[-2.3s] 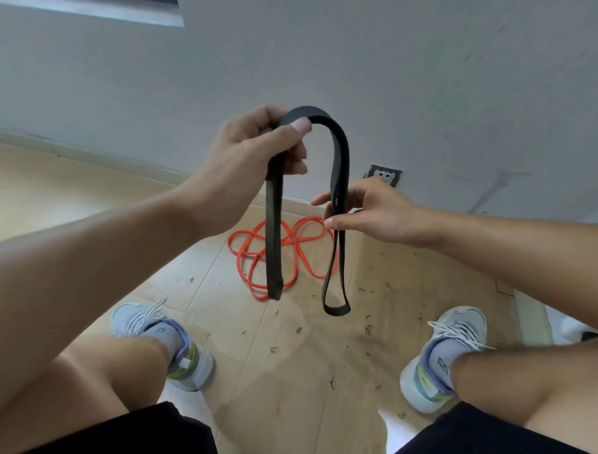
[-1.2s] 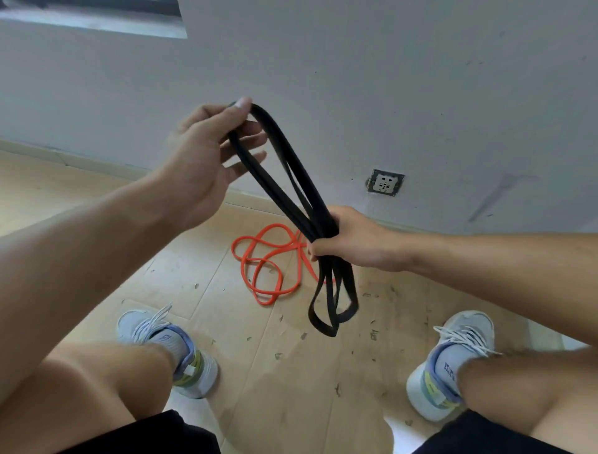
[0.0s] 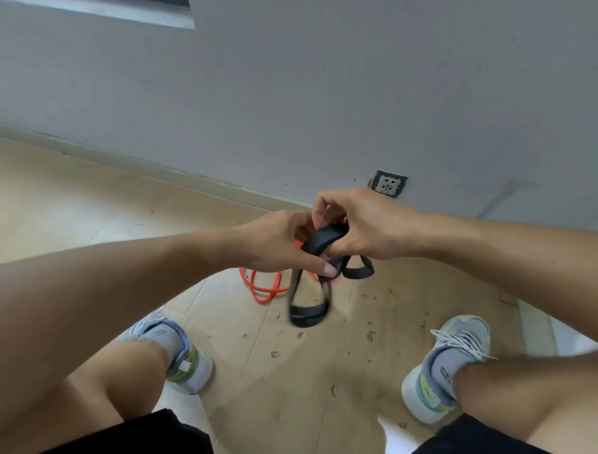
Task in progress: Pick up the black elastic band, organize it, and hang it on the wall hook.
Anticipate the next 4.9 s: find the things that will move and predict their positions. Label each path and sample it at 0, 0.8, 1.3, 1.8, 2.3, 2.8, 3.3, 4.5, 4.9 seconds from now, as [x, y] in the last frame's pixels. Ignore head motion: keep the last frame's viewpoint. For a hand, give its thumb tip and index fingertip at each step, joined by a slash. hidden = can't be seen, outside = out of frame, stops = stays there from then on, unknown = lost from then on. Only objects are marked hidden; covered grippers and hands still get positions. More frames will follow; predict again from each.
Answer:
black elastic band: [322, 242] [315, 211] [320, 203] [320, 202] [328, 168] [383, 51] hidden hidden hidden
left hand: [334, 271]/[326, 247] [315, 227]/[304, 221] [308, 214]/[302, 210] [323, 221]/[321, 216] [324, 176]/[306, 156] [371, 62]/[359, 42] unknown
right hand: [322, 258]/[318, 230] [331, 233]/[325, 226] [348, 237]/[347, 230] [324, 230]/[321, 206] [333, 186]/[344, 150] [386, 75]/[397, 50] unknown

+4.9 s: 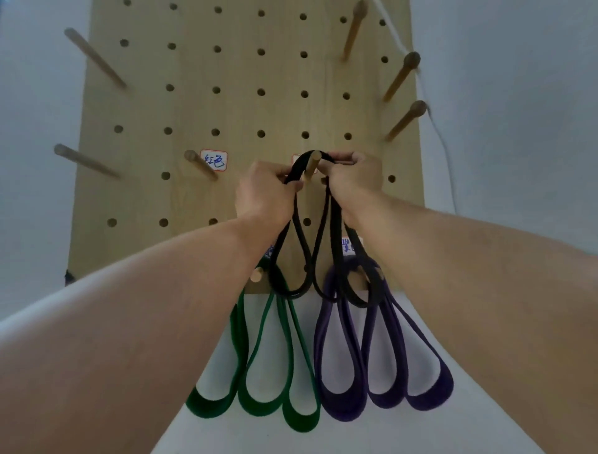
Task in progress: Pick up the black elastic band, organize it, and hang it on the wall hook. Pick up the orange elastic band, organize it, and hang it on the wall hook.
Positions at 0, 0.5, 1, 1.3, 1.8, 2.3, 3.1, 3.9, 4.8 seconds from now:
black elastic band: [332, 220] [323, 229] [303, 229] [313, 231] [315, 227] [314, 225] hidden hidden hidden
left hand: [298, 179]/[300, 170] [303, 212]/[293, 209] [291, 229]/[283, 224] [297, 237]/[292, 228] [277, 231]/[284, 227] [313, 246]/[288, 240] outside unknown
right hand: [317, 161]/[324, 154] [318, 191]/[323, 190] [304, 223]/[307, 223] [324, 220]/[332, 217] [333, 222]/[333, 226] [346, 231]/[348, 230] outside unknown

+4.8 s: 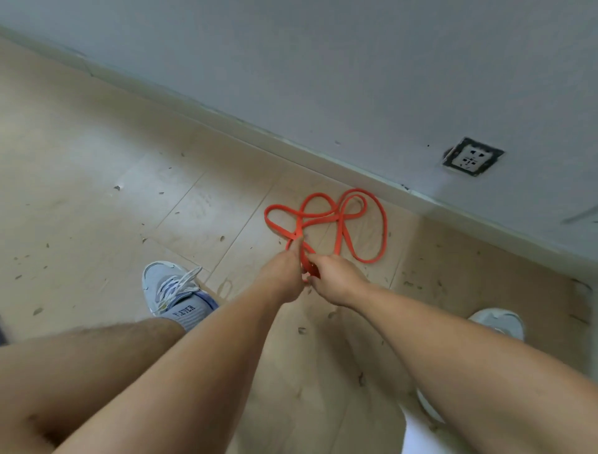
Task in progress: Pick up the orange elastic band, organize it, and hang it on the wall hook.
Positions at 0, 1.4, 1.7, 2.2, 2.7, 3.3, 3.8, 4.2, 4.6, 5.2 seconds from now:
orange elastic band: [324, 223] [372, 172] [369, 178] [358, 235] [369, 192] [380, 153] [377, 183] [366, 165] [378, 165] [372, 136]
left hand: [300, 279]/[301, 239] [298, 4]/[292, 29] [245, 129]/[228, 133] [427, 168]/[374, 182] [408, 70]/[390, 115] [384, 117]/[369, 168] [396, 154]/[374, 170] [336, 118]/[330, 143] [420, 133]/[370, 162] [368, 22]/[339, 87]
right hand: [311, 279]/[305, 272] [378, 214]/[375, 208] [394, 207]/[395, 193] [374, 202]/[412, 164] [395, 204]/[397, 193] [381, 189]/[373, 183] [386, 217]/[375, 202] [382, 213]/[375, 196] [383, 199]/[386, 190] [396, 201]/[388, 197]

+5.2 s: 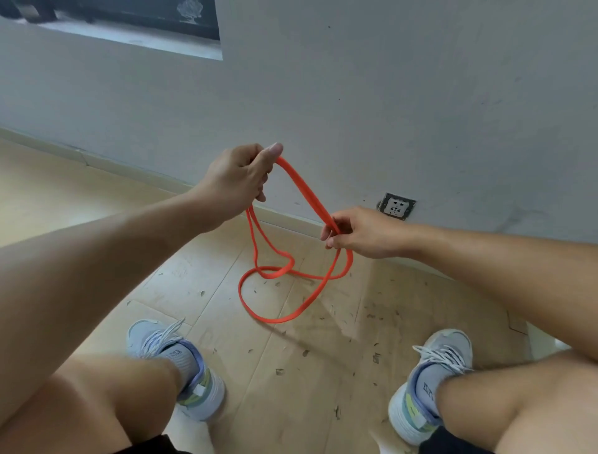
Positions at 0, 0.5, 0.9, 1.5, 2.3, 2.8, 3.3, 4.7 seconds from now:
orange elastic band: [310, 198] [309, 175] [298, 177] [300, 180] [304, 155] [317, 179] [327, 170] [317, 163]
left hand: [280, 143]/[270, 175] [272, 120]/[258, 149] [253, 119]/[246, 144] [246, 173]/[247, 193] [314, 187]/[290, 194] [311, 189]/[295, 198] [314, 162]/[298, 181] [312, 133]/[302, 153]
right hand: [327, 241]/[322, 239] [341, 219]/[320, 212] [348, 227]/[335, 231] [350, 195]/[346, 185] [320, 155]/[314, 139] [331, 190]/[327, 186] [331, 185]/[324, 184] [313, 185]/[308, 175]

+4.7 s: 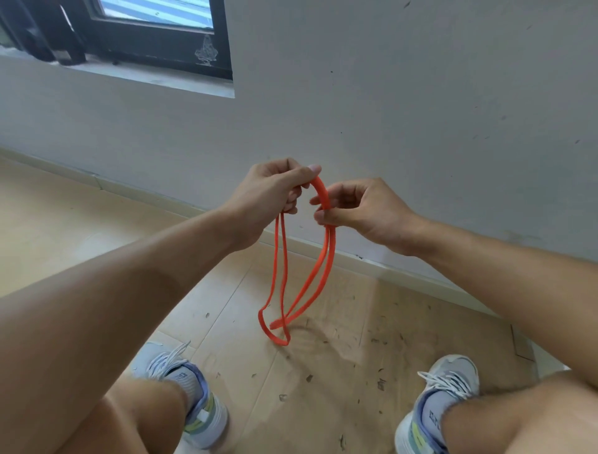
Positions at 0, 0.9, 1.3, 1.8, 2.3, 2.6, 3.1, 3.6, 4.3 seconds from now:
orange elastic band: [321, 195] [321, 246] [310, 247] [314, 230] [312, 229] [321, 257] [315, 261] [318, 249] [310, 249]
left hand: [317, 169]/[308, 187] [324, 157]/[319, 171] [321, 161]/[321, 174] [253, 146]/[262, 151] [210, 180]/[220, 183] [263, 220]/[266, 215] [319, 278]/[308, 271] [320, 257]/[311, 254] [313, 253]/[297, 255]
right hand: [318, 215]/[313, 205] [292, 226]/[296, 218] [286, 223]/[289, 225] [302, 248]/[301, 235] [318, 247]/[317, 248] [319, 262]/[314, 257] [317, 280]/[314, 278] [315, 272]/[317, 257] [311, 267]/[313, 260]

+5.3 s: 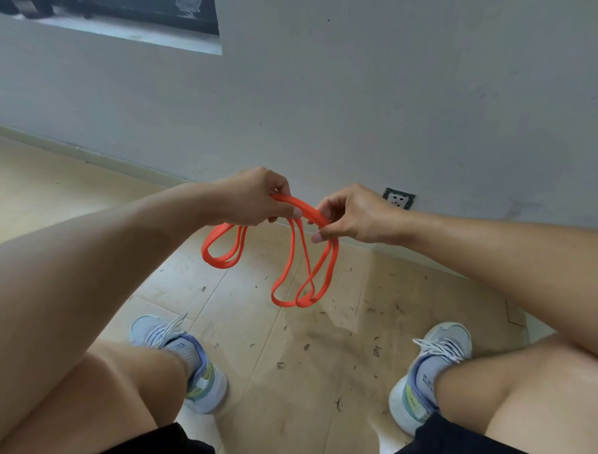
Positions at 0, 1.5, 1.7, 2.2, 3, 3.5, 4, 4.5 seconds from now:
orange elastic band: [301, 208] [310, 207] [313, 206] [312, 202] [311, 204] [312, 204] [314, 203] [309, 220]
left hand: [306, 210]/[290, 214] [323, 211]/[310, 205] [319, 202]/[304, 204] [313, 193]/[302, 193] [315, 191]/[302, 194] [318, 192]/[303, 197] [319, 187]/[305, 194] [318, 186]/[305, 191]
right hand: [310, 237]/[310, 227] [309, 236]/[305, 229] [308, 231]/[306, 225] [313, 219]/[314, 215] [326, 235]/[325, 225] [332, 237]/[329, 232] [330, 228]/[320, 228] [323, 239]/[320, 221]

